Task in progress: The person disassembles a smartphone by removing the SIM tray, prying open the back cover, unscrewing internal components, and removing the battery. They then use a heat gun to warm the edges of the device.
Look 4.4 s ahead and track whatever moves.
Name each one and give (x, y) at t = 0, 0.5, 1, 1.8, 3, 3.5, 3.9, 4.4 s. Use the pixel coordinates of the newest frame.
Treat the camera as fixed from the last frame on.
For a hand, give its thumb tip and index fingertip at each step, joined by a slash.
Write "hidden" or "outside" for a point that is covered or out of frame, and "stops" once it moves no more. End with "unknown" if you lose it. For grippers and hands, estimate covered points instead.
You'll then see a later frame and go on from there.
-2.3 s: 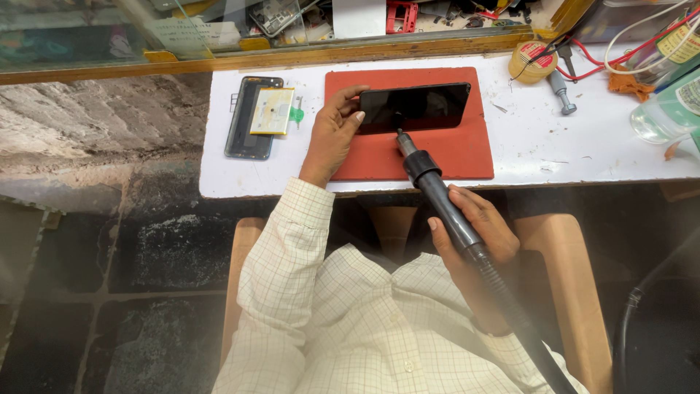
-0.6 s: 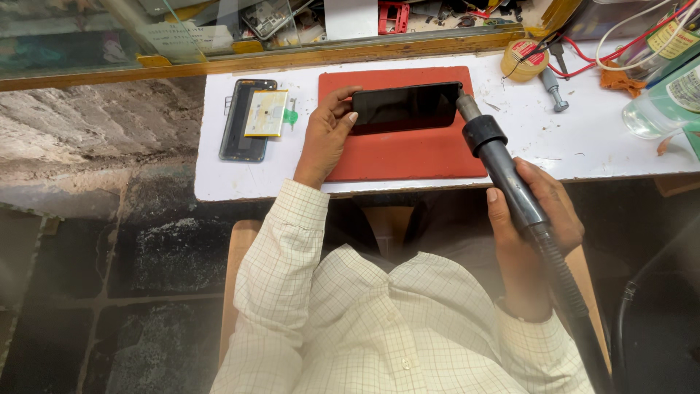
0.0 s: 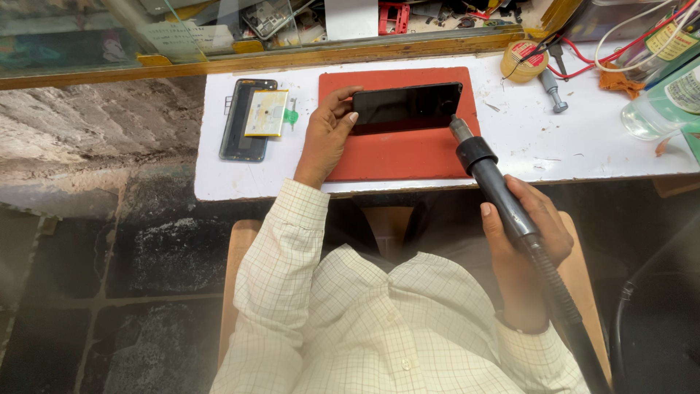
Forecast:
black heat gun with hose: (490, 182) (467, 188) (422, 196) (432, 194) (500, 166) (497, 160) (480, 163) (451, 165)
right hand: (485, 204)/(507, 180) (465, 211)/(483, 186) (417, 220)/(434, 188) (428, 216)/(446, 186) (494, 186)/(517, 163) (492, 180)/(515, 160) (474, 184)/(497, 160) (446, 190)/(468, 160)

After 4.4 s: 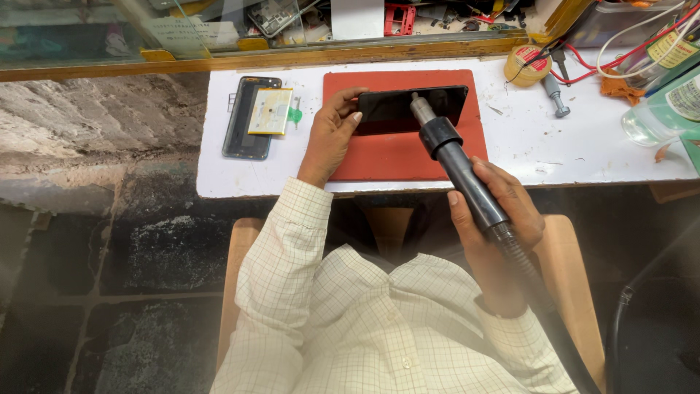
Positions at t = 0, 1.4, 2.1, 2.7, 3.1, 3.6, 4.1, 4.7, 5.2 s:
black heat gun with hose: (458, 167) (413, 169) (406, 178) (411, 176) (407, 186) (403, 190) (404, 191) (406, 195) (415, 196)
left hand: (360, 115)/(368, 90) (355, 114)/(365, 88) (347, 120)/(354, 83) (346, 122)/(353, 82) (346, 123)/(353, 82) (345, 126)/(353, 83) (345, 124)/(352, 83) (343, 117)/(351, 83) (345, 118)/(351, 83)
right hand: (453, 192)/(475, 162) (409, 191)/(428, 161) (402, 200)/(419, 169) (408, 199)/(425, 169) (402, 209)/(419, 177) (399, 214)/(415, 182) (400, 214)/(416, 182) (401, 219)/(418, 189) (410, 220)/(426, 190)

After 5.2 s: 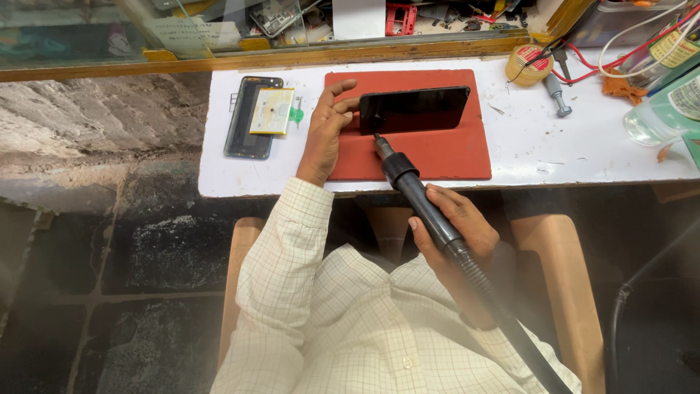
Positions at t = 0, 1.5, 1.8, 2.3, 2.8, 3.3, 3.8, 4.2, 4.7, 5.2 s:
black heat gun with hose: (417, 195) (451, 196) (459, 195) (469, 195) (479, 196) (493, 195) (500, 190) (502, 185) (498, 191) (508, 180)
right hand: (411, 218)/(428, 188) (446, 218)/(465, 190) (454, 218)/(472, 190) (465, 219)/(485, 193) (475, 218)/(494, 193) (486, 215)/(507, 191) (492, 209)/(514, 186) (495, 205)/(518, 182) (492, 210)/(513, 188) (500, 199)/(524, 177)

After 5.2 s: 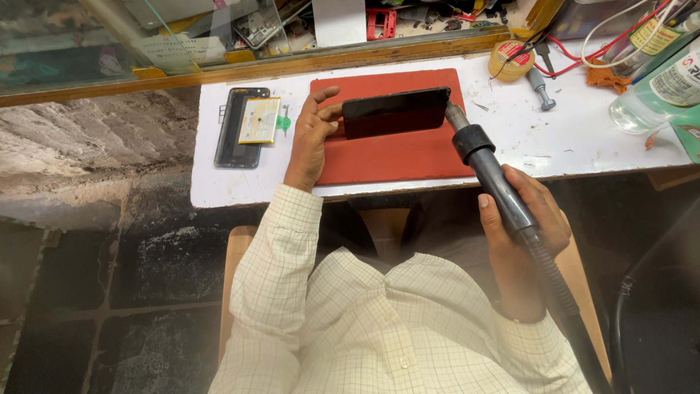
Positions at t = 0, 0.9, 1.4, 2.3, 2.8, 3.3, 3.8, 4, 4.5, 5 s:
black heat gun with hose: (490, 174) (490, 166) (476, 167) (458, 168) (446, 170) (435, 172) (424, 174) (417, 173) (400, 176) (395, 180)
right hand: (484, 193)/(505, 171) (485, 186)/(508, 162) (470, 188)/(493, 164) (454, 190)/(475, 163) (443, 194)/(463, 163) (433, 196)/(453, 165) (421, 198)/(438, 165) (415, 200)/(431, 166) (398, 200)/(414, 169) (393, 203)/(408, 172)

